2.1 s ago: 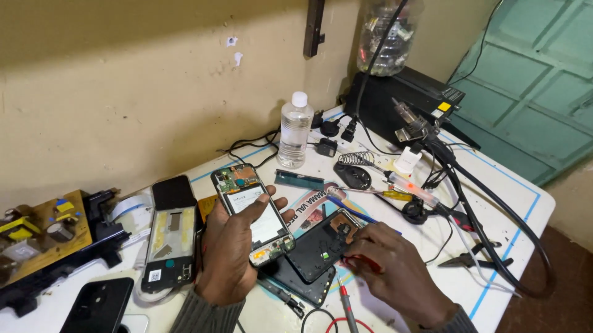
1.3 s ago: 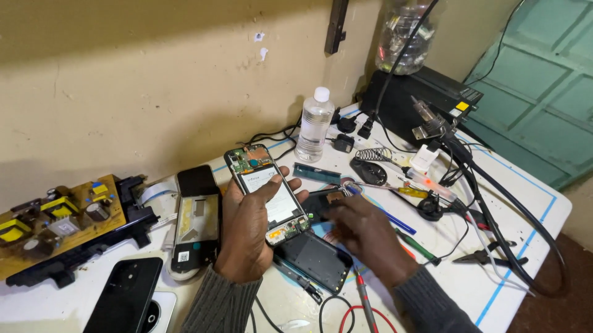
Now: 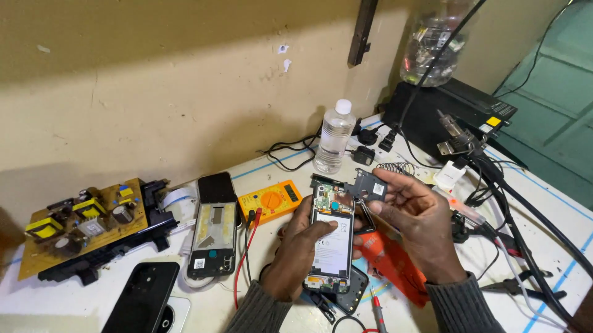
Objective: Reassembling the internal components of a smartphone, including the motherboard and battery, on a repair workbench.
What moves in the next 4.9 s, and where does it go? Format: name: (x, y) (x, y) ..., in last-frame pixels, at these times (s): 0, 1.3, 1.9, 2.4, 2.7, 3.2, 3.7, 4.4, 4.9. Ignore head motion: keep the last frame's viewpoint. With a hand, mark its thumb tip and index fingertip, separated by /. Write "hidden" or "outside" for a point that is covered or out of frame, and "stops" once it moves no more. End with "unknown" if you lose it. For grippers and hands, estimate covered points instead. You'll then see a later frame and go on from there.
opened smartphone with white battery: (331, 237) (340, 244) (340, 246) (352, 259) (353, 259) (318, 235) (243, 199) (199, 194) (288, 219)
small black motherboard cover: (367, 187) (347, 205) (346, 207) (359, 217) (361, 216) (321, 195) (234, 155) (184, 150) (283, 179)
left hand: (334, 223)/(333, 197) (331, 208)/(320, 199) (337, 209)/(349, 212) (350, 220)/(363, 215) (345, 219)/(365, 217) (308, 200)/(324, 201) (229, 154)/(244, 157) (183, 149)/(205, 154) (294, 186)/(291, 187)
right hand: (372, 209)/(379, 173) (356, 220)/(355, 191) (362, 209)/(358, 195) (361, 209)/(361, 205) (362, 205)/(363, 214) (387, 195)/(367, 199) (296, 327)/(303, 326) (358, 251)/(357, 238) (432, 264)/(435, 261)

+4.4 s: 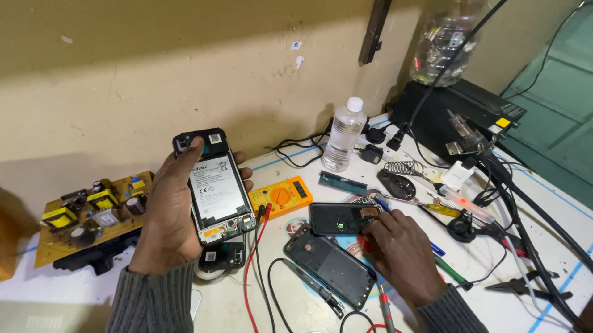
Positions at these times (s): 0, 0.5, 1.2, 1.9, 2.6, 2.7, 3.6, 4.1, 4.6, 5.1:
opened smartphone with white battery: (215, 187) (301, 214) (309, 225) (323, 231) (323, 228) (323, 226) (325, 227) (335, 239) (339, 243) (338, 243)
small black motherboard cover: (201, 143) (296, 174) (301, 188) (309, 194) (310, 188) (310, 187) (314, 189) (333, 200) (339, 204) (340, 206)
green precision screwdriver: (445, 265) (443, 258) (396, 213) (407, 216) (407, 223) (407, 223) (411, 225) (414, 225) (405, 222) (405, 220)
left hand: (201, 142)/(221, 147) (307, 181)/(304, 182) (330, 210)/(331, 205) (348, 223)/(343, 208) (351, 220)/(343, 195) (351, 220)/(342, 194) (352, 218)/(345, 199) (342, 198)/(352, 210) (344, 198)/(357, 219) (345, 201)/(353, 200)
right hand: (367, 248)/(365, 235) (440, 262)/(443, 260) (386, 212)/(382, 211) (420, 217)/(415, 216) (420, 224)/(416, 224) (418, 225)/(415, 226) (421, 228)/(419, 227) (399, 224)/(413, 220) (392, 225)/(404, 220) (397, 226)/(400, 213)

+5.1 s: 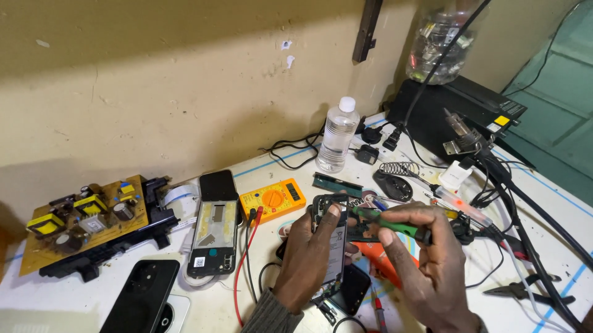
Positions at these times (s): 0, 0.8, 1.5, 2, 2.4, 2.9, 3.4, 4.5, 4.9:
opened smartphone with white battery: (328, 247) (328, 247) (322, 240) (319, 238) (330, 246) (341, 251) (336, 247) (345, 255) (347, 254)
small black motherboard cover: (330, 208) (330, 206) (322, 200) (309, 198) (316, 207) (322, 210) (319, 206) (346, 216) (347, 215)
green precision screwdriver: (391, 225) (391, 202) (430, 222) (419, 250) (423, 249) (421, 256) (421, 257) (402, 262) (398, 261)
left hand: (335, 203)/(344, 202) (334, 202)/(334, 181) (335, 202)/(319, 194) (347, 223)/(338, 206) (359, 237)/(351, 217) (365, 232)/(363, 220) (364, 232)/(358, 216) (361, 220)/(364, 222) (366, 220)/(356, 225)
right hand: (387, 229)/(391, 216) (388, 212)/(384, 192) (425, 225)/(422, 216) (414, 249)/(412, 245) (417, 247)/(415, 242) (418, 259)/(422, 248) (418, 262)/(422, 250) (399, 256)/(404, 251) (392, 259)/(398, 252)

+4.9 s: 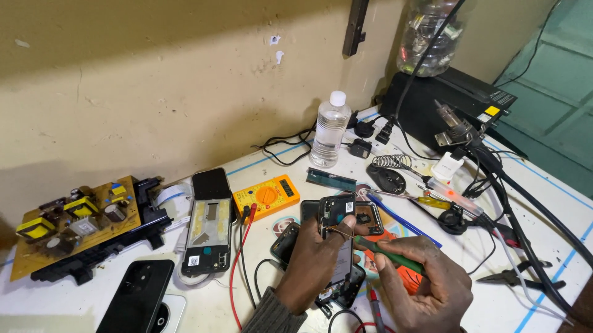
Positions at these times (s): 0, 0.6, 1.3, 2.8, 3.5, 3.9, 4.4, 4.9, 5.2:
opened smartphone with white battery: (336, 248) (326, 246) (318, 242) (298, 232) (317, 239) stops
small black motherboard cover: (336, 209) (325, 206) (316, 203) (286, 194) (301, 199) (300, 197) (307, 198) stops
green precision screwdriver: (385, 253) (370, 234) (368, 218) (384, 243) (398, 246) (399, 246) (402, 246) (390, 245) (387, 245)
left hand: (354, 214)/(345, 219) (332, 209)/(329, 187) (323, 206)/(322, 185) (325, 223)/(318, 201) (342, 218)/(340, 205) (343, 218)/(338, 203) (331, 201)/(337, 195) stops
right hand: (380, 251)/(386, 244) (376, 241)/(382, 236) (372, 221)/(362, 212) (377, 244)/(374, 233) (393, 252)/(394, 237) (392, 252)/(394, 237) (391, 246)/(402, 234) (379, 241)/(385, 231) (376, 242)/(382, 231)

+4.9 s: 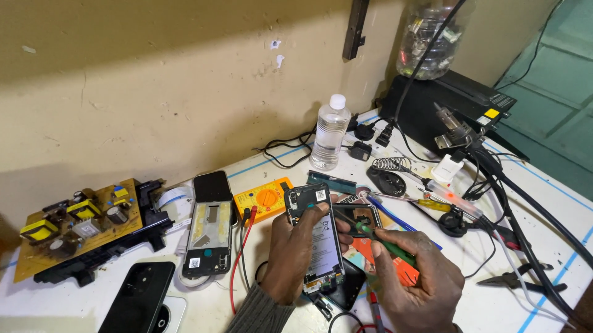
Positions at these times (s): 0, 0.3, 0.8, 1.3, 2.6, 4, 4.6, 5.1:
opened smartphone with white battery: (315, 238) (316, 239) (316, 240) (314, 241) (290, 238) (326, 254) stops
small black motherboard cover: (308, 199) (310, 200) (314, 203) (312, 202) (275, 198) (306, 213) stops
green precision screwdriver: (389, 245) (386, 245) (382, 224) (374, 214) (384, 239) (404, 244) stops
left hand: (325, 203)/(338, 199) (327, 204)/(341, 196) (326, 204)/(333, 222) (323, 204)/(333, 223) (295, 181)/(306, 186) (345, 225)/(344, 208) (344, 224)/(342, 208) (344, 220)/(342, 205)
right hand: (378, 242)/(384, 232) (375, 242)/(381, 232) (376, 233)/(386, 227) (377, 219)/(385, 221) (378, 239)/(376, 234) (401, 247)/(403, 237) stops

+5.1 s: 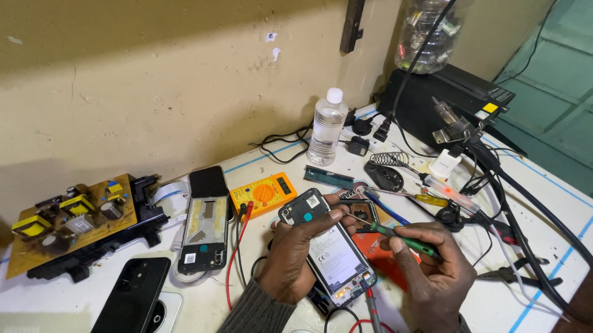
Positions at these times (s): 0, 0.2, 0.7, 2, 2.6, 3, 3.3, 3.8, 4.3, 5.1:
opened smartphone with white battery: (327, 247) (327, 247) (331, 248) (326, 250) (323, 248) (323, 250) (321, 253) (319, 252) (313, 239) (278, 194)
small black motherboard cover: (304, 207) (304, 207) (304, 208) (316, 212) (317, 212) (317, 211) (315, 210) (312, 209) (300, 198) (250, 166)
green precision screwdriver: (400, 239) (400, 239) (400, 239) (394, 238) (396, 232) (386, 207) (387, 197) (376, 195) (401, 190) (387, 220)
left hand: (342, 213)/(340, 198) (341, 213)/(339, 198) (341, 210)/(339, 195) (338, 204)/(344, 197) (338, 204)/(345, 197) (335, 202)/(341, 192) (332, 201)/(339, 192) (330, 202)/(335, 192) (326, 194)/(324, 179) (294, 182)/(293, 168)
right hand: (395, 239)/(401, 231) (393, 237)/(400, 231) (394, 239)/(401, 232) (385, 230)/(390, 228) (388, 232)/(389, 221) (395, 211)/(390, 203) (385, 205)/(383, 194) (379, 200)/(387, 194) (396, 203)/(380, 184) (388, 238)/(371, 230)

